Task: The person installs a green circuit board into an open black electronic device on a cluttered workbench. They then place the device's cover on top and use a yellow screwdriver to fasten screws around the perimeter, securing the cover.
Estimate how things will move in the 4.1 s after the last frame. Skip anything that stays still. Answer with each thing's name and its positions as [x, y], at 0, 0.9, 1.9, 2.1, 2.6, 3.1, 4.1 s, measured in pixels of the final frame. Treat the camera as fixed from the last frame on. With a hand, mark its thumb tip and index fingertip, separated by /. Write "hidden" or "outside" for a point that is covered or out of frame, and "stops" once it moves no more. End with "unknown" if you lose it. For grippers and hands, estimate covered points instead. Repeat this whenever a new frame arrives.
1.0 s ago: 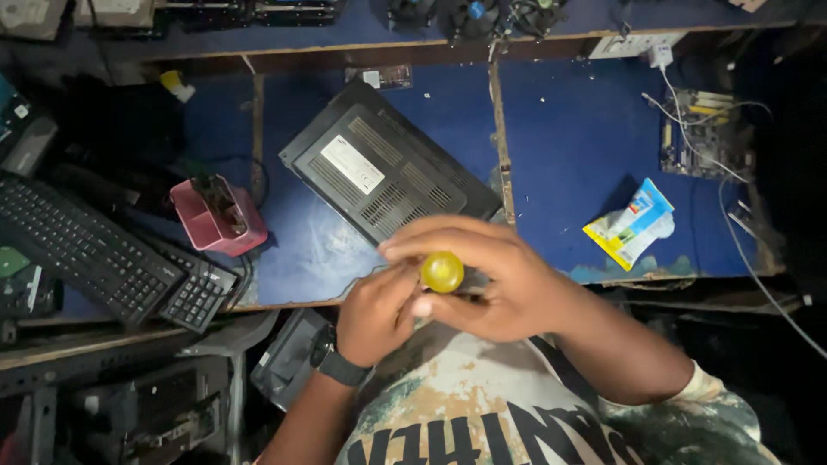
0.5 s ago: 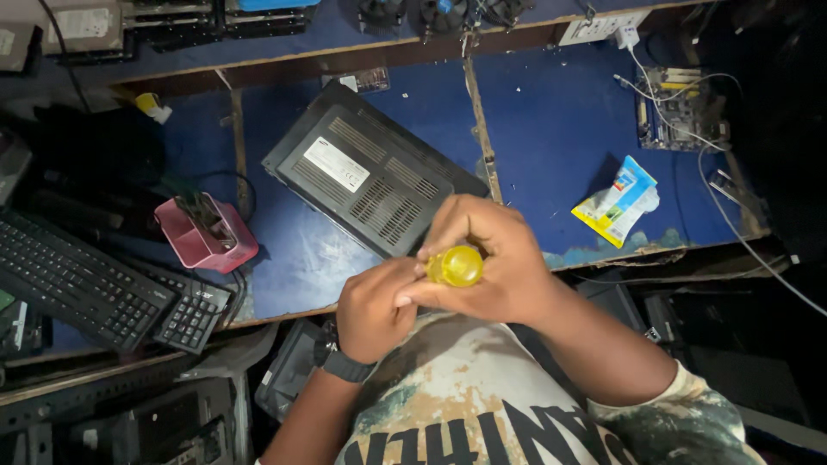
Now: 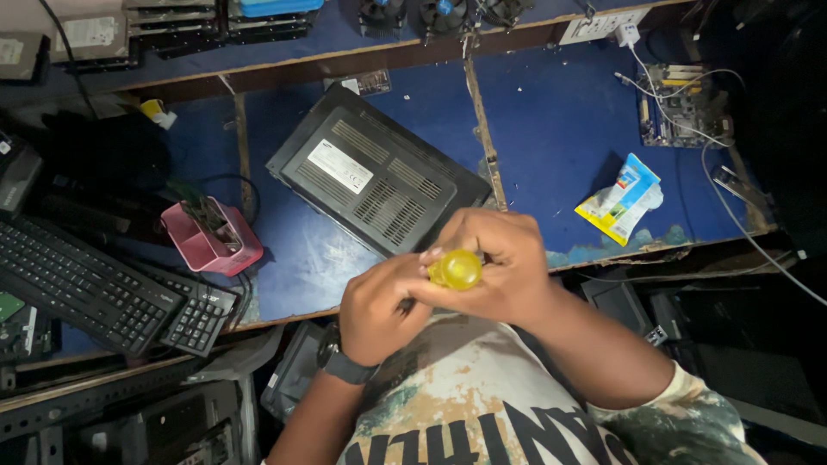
yellow-handled screwdriver: [456, 270] [445, 263] [454, 257] [452, 234] [454, 263] [434, 244] [444, 220]
left hand: [428, 291]/[424, 275] [425, 284]/[427, 260] [422, 275]/[429, 262] [434, 280]/[433, 255] [424, 280]/[428, 274] [425, 272]/[427, 257] [426, 261]/[423, 262]
right hand: [406, 293]/[452, 268] [404, 300]/[430, 250] [442, 286]/[426, 242] [425, 272]/[445, 239] [443, 289]/[416, 244] [414, 272]/[427, 242] [385, 229]/[442, 247]

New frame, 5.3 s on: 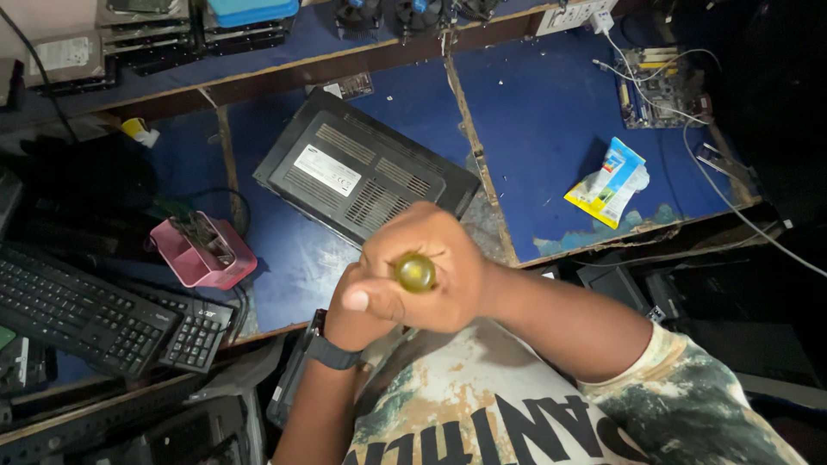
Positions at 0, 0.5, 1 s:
yellow-handled screwdriver: [415, 273] [416, 275] [336, 364]
left hand: [419, 292]/[414, 266] [414, 290]/[409, 262] [384, 295]/[394, 284]
right hand: [353, 300]/[417, 292] [352, 290]/[402, 292] [505, 172]/[491, 158]

